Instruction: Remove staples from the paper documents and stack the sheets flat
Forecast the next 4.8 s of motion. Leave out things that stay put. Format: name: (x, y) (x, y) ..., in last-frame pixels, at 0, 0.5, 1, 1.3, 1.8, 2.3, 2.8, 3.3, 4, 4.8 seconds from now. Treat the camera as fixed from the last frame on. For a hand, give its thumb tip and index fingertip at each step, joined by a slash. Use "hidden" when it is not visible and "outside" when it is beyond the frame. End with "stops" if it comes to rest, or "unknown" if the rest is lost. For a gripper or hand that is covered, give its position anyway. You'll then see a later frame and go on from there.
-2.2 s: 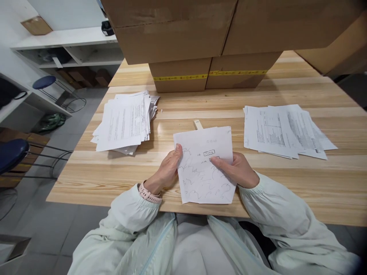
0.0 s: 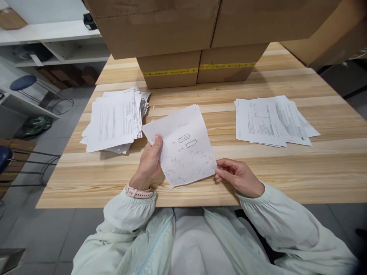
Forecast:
white sheets with handwriting and two drawn boxes: (183, 147) (197, 161) (184, 168) (184, 168) (190, 169) (194, 173) (203, 173) (219, 165) (223, 162) (224, 156)
left hand: (159, 131)/(165, 129) (178, 142)/(184, 142) (157, 131)/(169, 130) (154, 130)/(168, 133) (182, 147)/(186, 149) (186, 150)/(187, 154) (193, 151)/(195, 154) (189, 147)/(188, 147) (191, 155)/(201, 149) (194, 149)/(199, 144)
right hand: (214, 171)/(212, 170) (209, 145)/(202, 143) (196, 152)/(190, 152) (196, 152)/(190, 153) (202, 146)/(200, 145) (213, 134)/(215, 136) (215, 149)/(217, 144) (219, 142)/(223, 149) (221, 140)/(226, 146) (223, 136)/(225, 140)

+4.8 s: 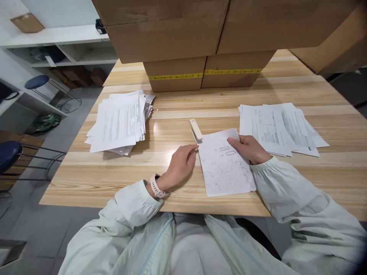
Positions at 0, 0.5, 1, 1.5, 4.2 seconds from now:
white sheets with handwriting and two drawn boxes: (225, 163) (227, 164) (226, 164) (225, 169) (268, 128)
left hand: (195, 154)/(200, 149) (205, 161)/(208, 156) (207, 162)/(207, 157) (206, 162)/(207, 157) (153, 142)/(156, 136)
right hand: (225, 142)/(228, 146) (226, 142)/(228, 148) (229, 142)/(235, 149) (196, 112)/(195, 116) (280, 126)/(283, 128)

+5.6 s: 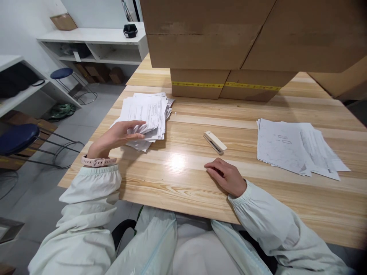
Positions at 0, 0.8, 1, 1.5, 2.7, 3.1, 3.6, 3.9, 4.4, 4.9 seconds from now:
printed sheets with a boxed text table: (139, 117) (140, 121) (139, 116) (201, 164) (209, 159) (202, 167) (203, 167) (201, 168) (206, 173) (210, 172)
printed sheet with paragraph and small dark logo: hidden hidden hidden hidden hidden hidden hidden (196, 141) (166, 139) (151, 126)
left hand: (146, 136)/(145, 125) (130, 118)/(129, 123) (140, 130)/(138, 130) (209, 186)/(204, 174) (183, 146)/(179, 143) (183, 145)/(179, 137) (193, 163)/(195, 162) (189, 165)/(189, 170) (150, 133)/(147, 125) (142, 119)/(120, 102)
right hand: (209, 170)/(205, 167) (209, 169)/(205, 168) (212, 164)/(206, 164) (204, 172)/(197, 154) (220, 156)/(212, 155) (213, 159)/(205, 160) (215, 158)/(209, 153) (214, 163)/(232, 138) (221, 158)/(213, 156) (219, 155)/(211, 151)

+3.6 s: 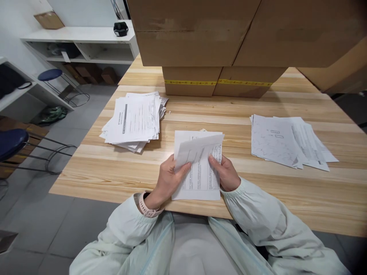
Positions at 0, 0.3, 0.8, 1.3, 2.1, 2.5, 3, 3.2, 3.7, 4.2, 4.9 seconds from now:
printed sheets with a boxed text table: (197, 166) (195, 166) (201, 171) (205, 170) (191, 176) (190, 176) (193, 179) (193, 180) (193, 180) (196, 168) (195, 145)
printed sheet with paragraph and small dark logo: hidden (190, 140) (158, 139) (142, 127) stops
left hand: (188, 162)/(190, 160) (184, 164)/(185, 169) (143, 134)/(139, 125) (134, 120)/(110, 103) (197, 161)/(192, 156) (197, 162)/(191, 155) (198, 162)/(191, 157) (197, 162)/(191, 156) (196, 163)/(191, 157) (183, 156)/(167, 134) (192, 165)/(186, 147)
right hand: (209, 156)/(204, 151) (209, 161)/(226, 135) (215, 156)/(208, 154) (214, 152)/(206, 149) (191, 181)/(196, 151) (191, 186)/(197, 151) (200, 175)/(196, 151) (201, 171)/(195, 151) (203, 170)/(195, 151) (212, 158)/(204, 156) (210, 158)/(201, 154)

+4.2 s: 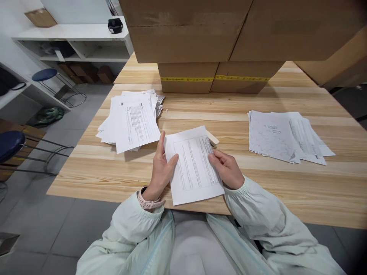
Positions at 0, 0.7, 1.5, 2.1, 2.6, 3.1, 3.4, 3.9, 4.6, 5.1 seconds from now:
printed sheets with a boxed text table: (193, 166) (192, 143) (185, 148) (189, 145) (189, 141) (205, 142) (216, 155) (312, 193) (207, 166) (220, 154)
left hand: (180, 154)/(164, 132) (189, 163)/(183, 144) (199, 170)/(195, 155) (183, 163)/(187, 159) (191, 170)/(191, 173) (200, 176)/(202, 182) (187, 163)/(181, 137) (188, 150)/(188, 147) (190, 151)/(189, 160) (187, 153)/(188, 146)
right hand: (209, 155)/(202, 154) (207, 156)/(199, 152) (186, 187)/(195, 145) (214, 152)/(221, 133) (189, 175)/(196, 145) (202, 160)/(204, 141) (225, 145)/(223, 139) (293, 161)/(275, 167) (212, 154)/(216, 161) (231, 159)/(225, 150)

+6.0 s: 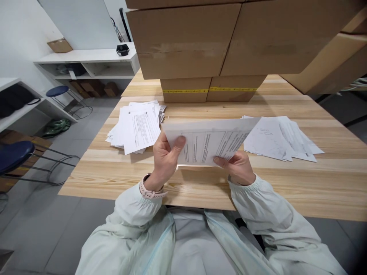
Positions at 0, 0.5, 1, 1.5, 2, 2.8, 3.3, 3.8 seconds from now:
printed sheets with a boxed text table: (206, 142) (208, 150) (213, 150) (209, 155) (227, 178) (228, 181) (222, 175) (219, 177)
left hand: (186, 138)/(182, 130) (198, 147)/(194, 144) (200, 151)/(196, 146) (200, 152)/(200, 151) (206, 164)/(206, 169) (203, 140)/(204, 137) (205, 161)/(201, 166) (204, 164)/(197, 156)
right hand: (213, 160)/(211, 154) (212, 157)/(212, 152) (211, 161)/(210, 155) (220, 160)/(216, 157) (231, 155)/(230, 160) (228, 155)/(225, 160) (228, 154)/(227, 160) (235, 142)/(236, 143)

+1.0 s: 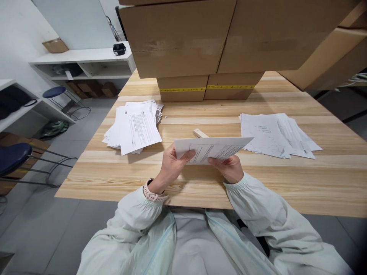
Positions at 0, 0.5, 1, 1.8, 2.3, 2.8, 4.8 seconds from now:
printed sheets with a boxed text table: (210, 149) (206, 154) (224, 177) (226, 180) (220, 174) (217, 176) (256, 163)
left hand: (196, 151)/(193, 146) (196, 152)/(197, 150) (203, 164)/(204, 168) (200, 139)/(201, 136) (202, 160)/(198, 165) (201, 163)/(195, 155) (228, 156)/(230, 154)
right hand: (208, 160)/(207, 154) (217, 159)/(213, 156) (229, 153)/(228, 159) (226, 153)/(222, 158) (226, 153)/(225, 158) (232, 140)/(234, 141) (267, 157)/(266, 160)

